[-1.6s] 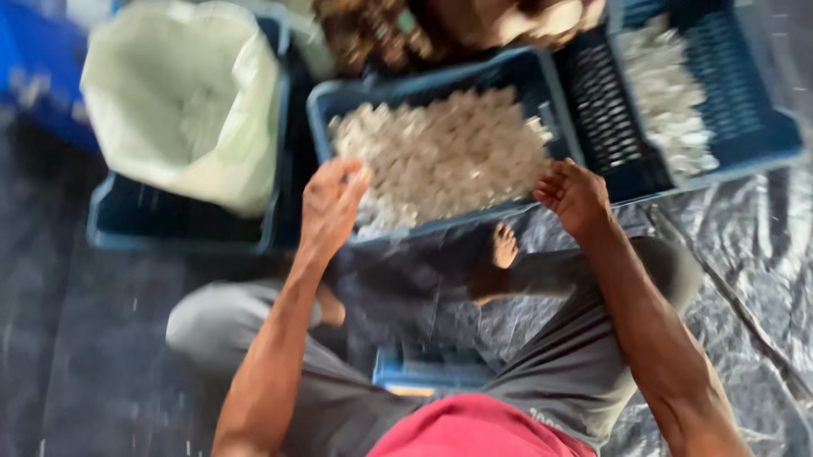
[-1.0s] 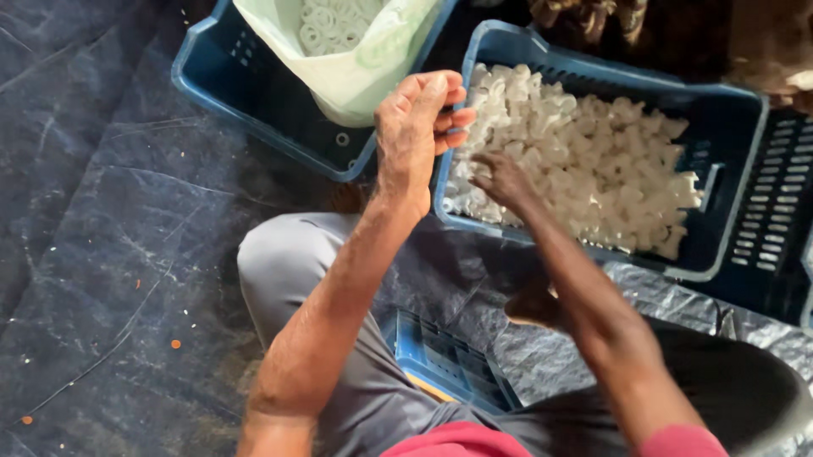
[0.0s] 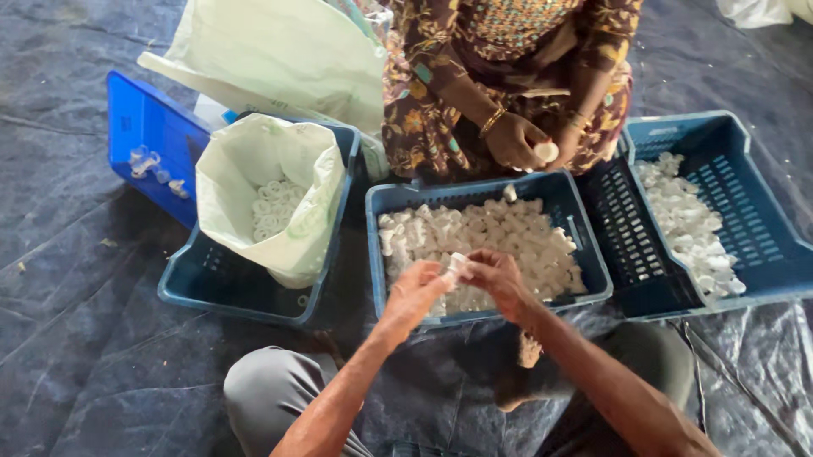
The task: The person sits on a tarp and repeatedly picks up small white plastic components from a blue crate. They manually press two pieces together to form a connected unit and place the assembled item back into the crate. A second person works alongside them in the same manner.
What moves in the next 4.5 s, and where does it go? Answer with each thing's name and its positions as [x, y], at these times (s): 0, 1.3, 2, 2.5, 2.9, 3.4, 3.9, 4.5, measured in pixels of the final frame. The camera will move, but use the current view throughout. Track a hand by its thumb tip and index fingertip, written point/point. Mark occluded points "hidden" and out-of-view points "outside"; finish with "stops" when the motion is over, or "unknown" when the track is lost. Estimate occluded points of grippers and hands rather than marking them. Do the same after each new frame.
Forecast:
white plastic spool: [455, 268] [438, 287] [424, 286] [421, 287] [421, 294] [420, 295] [416, 299] [617, 246]
left hand: [445, 276]/[441, 266] [433, 266]/[430, 271] [414, 258]/[409, 278] [410, 263]/[405, 280] [409, 266]/[407, 282] [406, 268]/[406, 283] [405, 277]/[409, 288] [397, 292]/[395, 281]
right hand: [465, 260]/[461, 258] [440, 287]/[433, 277] [434, 290]/[427, 280] [439, 285]/[428, 277] [426, 303]/[421, 280] [430, 292]/[421, 286] [426, 303]/[422, 286] [627, 261]/[615, 262]

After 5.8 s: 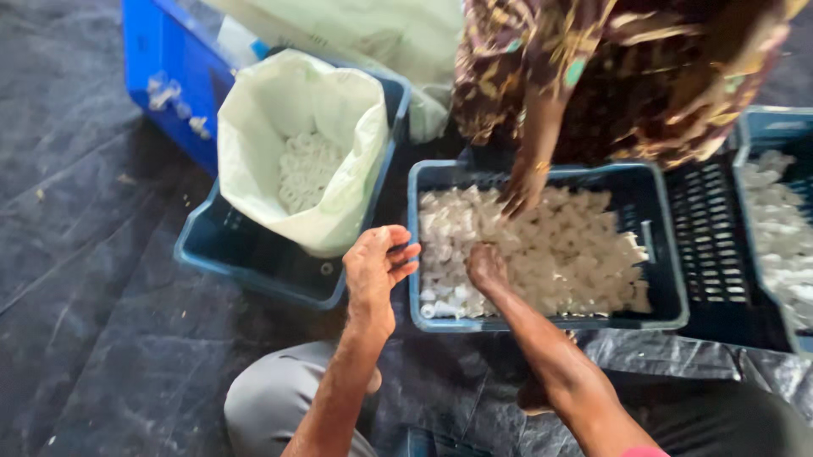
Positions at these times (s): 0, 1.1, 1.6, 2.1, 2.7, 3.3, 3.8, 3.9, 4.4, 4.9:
white plastic spool: hidden [479, 250] [504, 254] [489, 254] [492, 251] [502, 261] [499, 263] [493, 256] [497, 249] [490, 253]
white plastic ring: hidden hidden hidden [526, 272] [523, 292] [521, 295] [520, 298] [518, 296] [525, 290] [528, 284]
left hand: [382, 230]/[400, 233] [441, 217]/[450, 223] [497, 244]/[488, 250] [479, 224]/[476, 239] [484, 230]/[472, 246] [501, 244]/[483, 255] [496, 245]/[479, 256] [485, 234]/[471, 249] [503, 253]/[491, 246] [491, 249]/[479, 264]
right hand: [462, 249]/[470, 244] [478, 252]/[483, 233] [508, 251]/[500, 235] [497, 272]/[501, 240] [517, 245]/[502, 245] [509, 240]/[490, 260] [507, 250]/[492, 260] [499, 260]/[493, 253] [509, 250]/[499, 245] [522, 245]/[506, 238]

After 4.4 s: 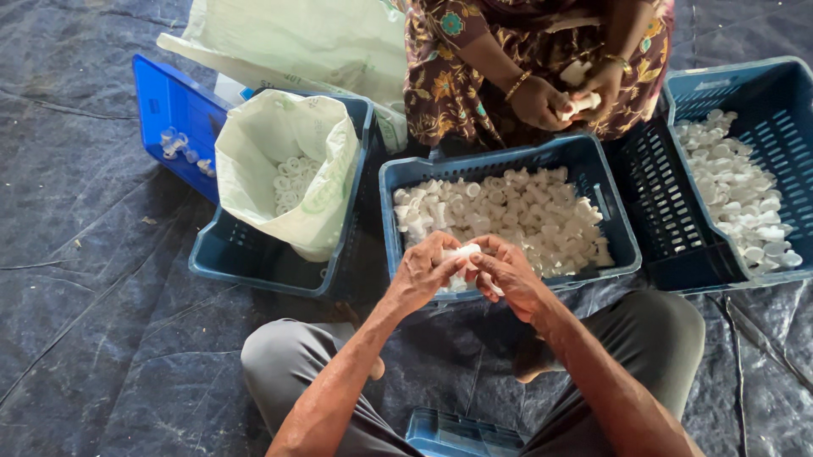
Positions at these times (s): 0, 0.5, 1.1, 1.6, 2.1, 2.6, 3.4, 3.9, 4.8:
white plastic spool: [462, 254] [458, 258] [459, 266] [439, 245] [458, 257] [549, 276] hidden hidden hidden
white plastic ring: [495, 288] [496, 282] [491, 288] [508, 282] [500, 307] [521, 307] [549, 308] hidden hidden
white plastic ring: hidden hidden hidden [513, 251] [492, 286] [514, 290] [544, 297] hidden hidden
left hand: [464, 256]/[457, 252] [457, 254]/[451, 270] [460, 263]/[446, 268] [436, 243]/[433, 259] [455, 256]/[451, 268] [442, 266]/[436, 254] [384, 227]/[397, 229] [392, 231]/[409, 239] [463, 242]/[460, 260]
right hand: [473, 253]/[467, 250] [483, 247]/[471, 243] [475, 248]/[464, 257] [496, 260]/[489, 245] [488, 260]/[470, 254] [566, 271]/[561, 278] [521, 275]/[514, 278] [466, 302]/[451, 293] [467, 278]/[465, 254]

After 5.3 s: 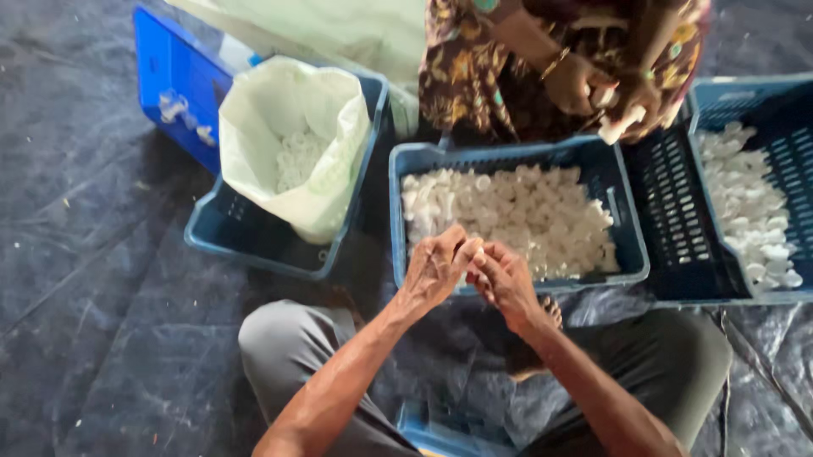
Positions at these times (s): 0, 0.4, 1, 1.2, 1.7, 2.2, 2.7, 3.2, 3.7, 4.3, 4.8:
white plastic spool: [471, 254] [473, 249] [468, 256] [465, 252] [470, 255] [474, 266] [460, 266] [472, 261] [450, 252] [402, 201] [417, 195]
white plastic ring: hidden hidden hidden [500, 303] [503, 303] [505, 314] [514, 304] [524, 294] [535, 284] [480, 232] hidden
white plastic ring: hidden hidden [484, 278] [487, 279] [495, 283] [492, 295] [506, 286] [520, 275] [535, 265] [477, 227] hidden
white plastic ring: hidden hidden hidden hidden hidden hidden hidden hidden [520, 238] [474, 223] hidden
left hand: [474, 241]/[462, 252] [472, 235]/[458, 246] [466, 235]/[452, 246] [461, 232]/[449, 242] [467, 237]/[454, 247] [471, 252]/[457, 258] [453, 244]/[452, 262] [460, 252]/[457, 267] [437, 239]/[447, 265] [387, 209]/[409, 211] [400, 198]/[411, 205]
right hand: [478, 252]/[471, 258] [476, 253]/[471, 257] [475, 238]/[465, 253] [473, 258]/[465, 239] [485, 251]/[469, 244] [481, 252]/[465, 264] [464, 280]/[462, 252] [478, 274]/[473, 245] [540, 238]/[515, 223] [483, 203]/[460, 214] [400, 148]/[397, 145]

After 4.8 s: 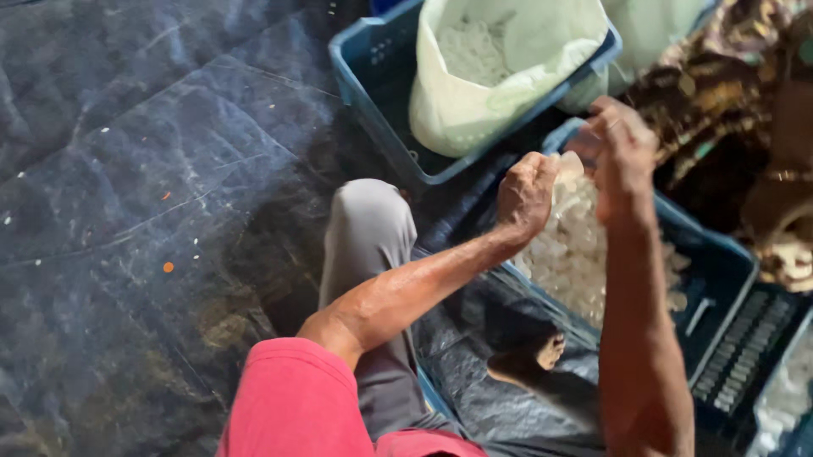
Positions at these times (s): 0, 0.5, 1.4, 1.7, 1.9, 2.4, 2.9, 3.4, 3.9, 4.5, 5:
white plastic spool: [565, 169] [565, 328] hidden hidden hidden hidden hidden hidden hidden hidden hidden
white plastic spool: hidden hidden hidden hidden hidden [609, 272] [578, 265] [570, 264] [575, 268] [568, 274] [554, 259]
left hand: [550, 160]/[548, 172] [540, 276]/[539, 267] [516, 177]/[522, 183] [515, 186]/[523, 197] [531, 202]/[538, 214] [611, 256]/[605, 260] [598, 248]/[573, 253] [591, 253]/[565, 251] [589, 253]/[567, 252] [582, 261]/[558, 257] [570, 238]/[546, 245]
right hand: [607, 116]/[594, 109] [571, 331]/[564, 323] [559, 269]/[573, 237] [549, 259]/[545, 234] [554, 268]/[554, 243] [610, 284]/[614, 260] [574, 270]/[582, 247] [576, 268]/[568, 262] [585, 286]/[587, 266] [602, 265]/[559, 257] [610, 287]/[600, 271]

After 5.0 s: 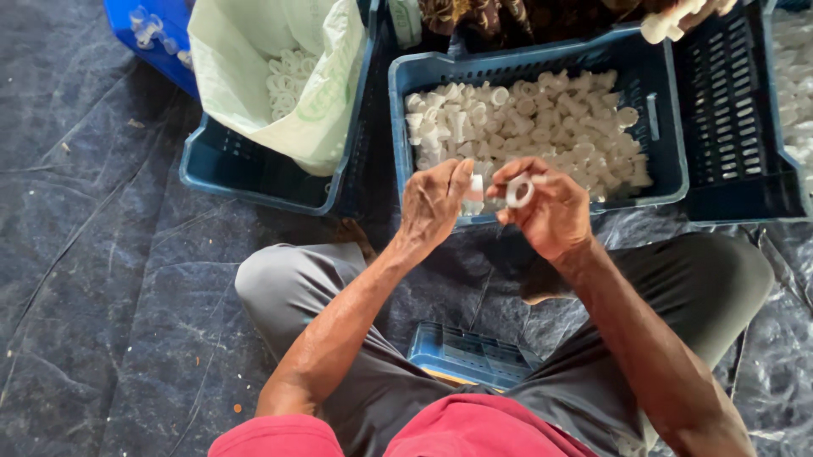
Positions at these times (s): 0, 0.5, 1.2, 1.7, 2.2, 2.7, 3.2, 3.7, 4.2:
white plastic spool: [474, 189] [495, 216] hidden hidden hidden hidden hidden hidden hidden
white plastic spool: hidden hidden hidden hidden [532, 143] [486, 168] [480, 182] stops
white plastic ring: [520, 192] [565, 199] [615, 206] [595, 199] [573, 191] hidden hidden hidden hidden
left hand: [466, 165]/[462, 182] [482, 194]/[479, 188] [411, 138]/[426, 144] [418, 137]/[435, 145] [494, 144]/[493, 136] [488, 177]/[476, 167] [486, 175]/[467, 184] [479, 163]/[467, 176] [484, 166]/[475, 176]
right hand: [523, 179]/[510, 170] [503, 232]/[506, 232] [598, 168]/[593, 158] [526, 193]/[517, 164] [549, 144]/[543, 130] [490, 178]/[491, 156] [476, 194]/[477, 179] [484, 177]/[476, 173] [494, 167]/[484, 182]

